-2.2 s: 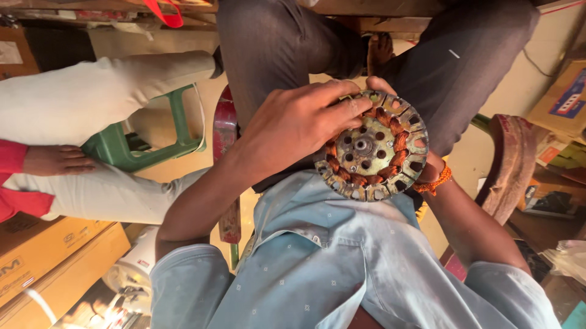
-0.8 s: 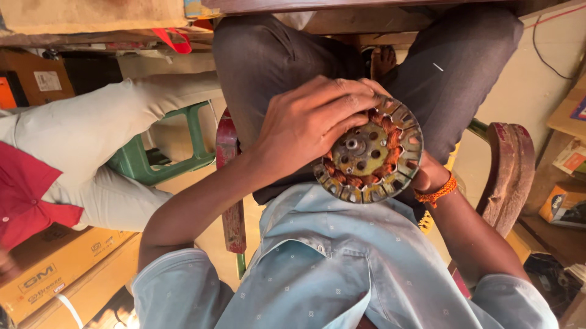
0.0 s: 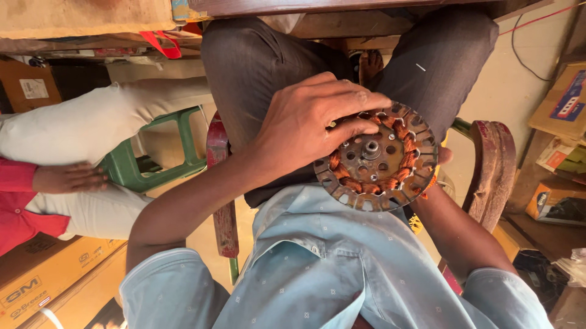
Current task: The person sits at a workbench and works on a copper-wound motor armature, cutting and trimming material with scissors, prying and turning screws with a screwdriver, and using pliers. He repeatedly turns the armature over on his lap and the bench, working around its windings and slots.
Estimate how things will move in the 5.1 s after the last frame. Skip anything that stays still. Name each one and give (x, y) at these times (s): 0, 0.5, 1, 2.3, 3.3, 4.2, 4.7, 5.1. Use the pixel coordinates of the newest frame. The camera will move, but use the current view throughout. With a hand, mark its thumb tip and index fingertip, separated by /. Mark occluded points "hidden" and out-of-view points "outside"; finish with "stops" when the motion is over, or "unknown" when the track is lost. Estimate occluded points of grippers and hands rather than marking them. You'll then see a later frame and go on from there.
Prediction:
round copper-wound motor armature: (375, 155) (367, 155) (357, 147) (362, 171) hidden (378, 146) (373, 151) (363, 159)
left hand: (372, 131)/(384, 101) (343, 133)/(374, 109) (349, 122)/(365, 102) (367, 147)/(377, 132) (379, 216)/(377, 189) (375, 216)/(392, 184) (344, 206)/(367, 222) (337, 193)/(382, 206)

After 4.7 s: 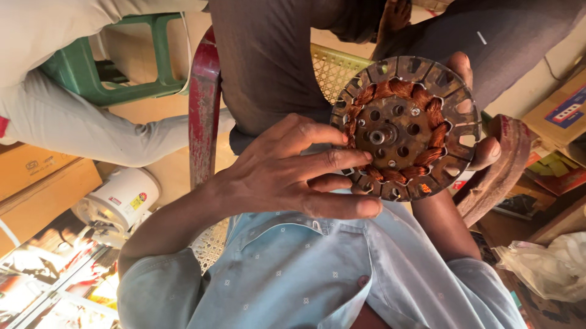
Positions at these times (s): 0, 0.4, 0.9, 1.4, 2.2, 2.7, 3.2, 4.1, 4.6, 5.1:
round copper-wound motor armature: (403, 129) (380, 131) (407, 127) (370, 131) (375, 128) (383, 133) (359, 140) (366, 138) (369, 145) (374, 136)
left hand: (348, 178)/(381, 208) (339, 160)/(389, 187) (338, 182)/(364, 194) (310, 157)/(358, 178) (313, 151)/(348, 162) (313, 162)/(327, 134) (303, 158)/(327, 151) (298, 156)/(335, 179) (295, 176)/(329, 190) (320, 152)/(361, 163)

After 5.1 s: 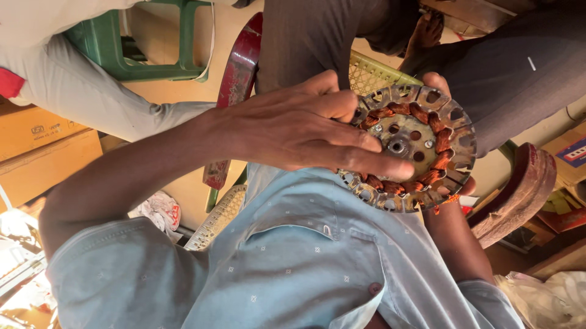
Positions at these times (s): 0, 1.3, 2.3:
round copper-wound motor armature: (406, 148) (402, 99) (403, 113)
left hand: (348, 156)/(396, 173) (376, 51)/(397, 48) (363, 48)/(401, 43)
right hand: (440, 181)/(457, 78) (378, 166)/(457, 81) (383, 138)/(435, 11)

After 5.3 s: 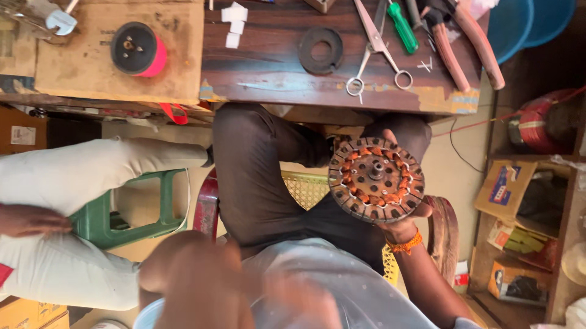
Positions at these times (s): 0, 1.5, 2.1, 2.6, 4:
round copper-wound motor armature: (376, 179) (346, 189) (339, 188) (335, 193) (343, 215)
left hand: outside (345, 162)/(354, 147) (327, 172)/(338, 156) (330, 167)/(334, 157) (342, 196)/(353, 178)
right hand: (413, 210)/(387, 147) (402, 203)/(342, 159) (384, 200)/(336, 158) (391, 199)/(336, 156) (390, 215)/(338, 175)

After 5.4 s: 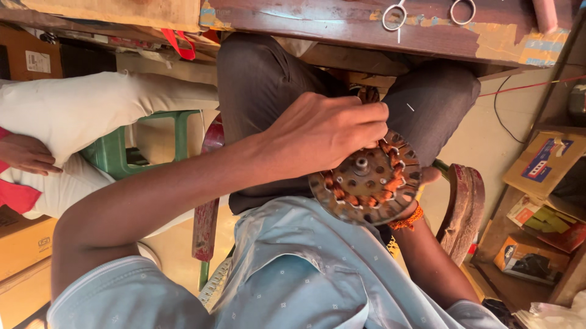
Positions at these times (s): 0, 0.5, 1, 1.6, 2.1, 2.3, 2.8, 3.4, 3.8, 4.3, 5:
round copper-wound motor armature: (364, 175) (364, 184) (364, 183) (358, 196) (422, 143) (411, 152) (388, 166) (384, 164) (369, 167) (373, 174) (370, 175)
left hand: (364, 145)/(368, 134) (372, 152)/(375, 147) (377, 157)/(402, 154) (383, 181)/(382, 163) (341, 227)/(357, 203) (332, 198)/(368, 184) (326, 191)/(365, 202) (325, 195)/(359, 229) (319, 194)/(345, 203) (311, 198)/(334, 199) (312, 218)/(325, 186)
right hand: (415, 158)/(350, 137) (414, 146)/(359, 136) (412, 140)/(357, 135) (382, 153)/(335, 153) (453, 171)/(413, 125) (441, 173)/(405, 127) (420, 174)/(387, 130) (407, 178)/(377, 133) (412, 189)/(388, 134) (393, 194)/(378, 136) (393, 203)/(382, 139)

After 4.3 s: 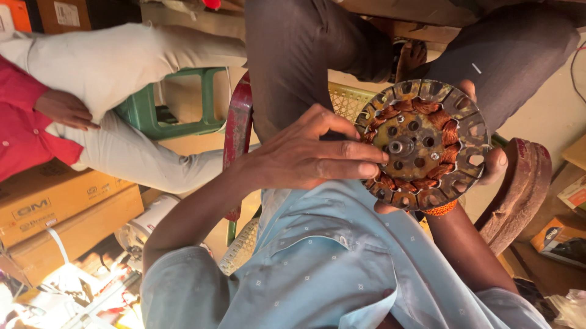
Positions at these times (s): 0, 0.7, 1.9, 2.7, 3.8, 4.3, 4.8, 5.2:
round copper-wound motor armature: (421, 145) (418, 146) (406, 141) (398, 142) (404, 139) (403, 116) (373, 97) (395, 143)
left hand: (346, 167)/(375, 172) (347, 189)/(367, 157) (337, 160)/(378, 168) (332, 164)/(376, 157) (342, 144)/(391, 157) (377, 148)/(424, 126) (345, 93)/(351, 40) (335, 79)/(377, 62)
right hand: (444, 169)/(431, 99) (443, 180)/(436, 103) (466, 166)/(475, 88) (458, 191)/(449, 94) (484, 158)/(428, 78) (464, 141)/(443, 61) (456, 112)/(426, 59) (504, 174)/(443, 65)

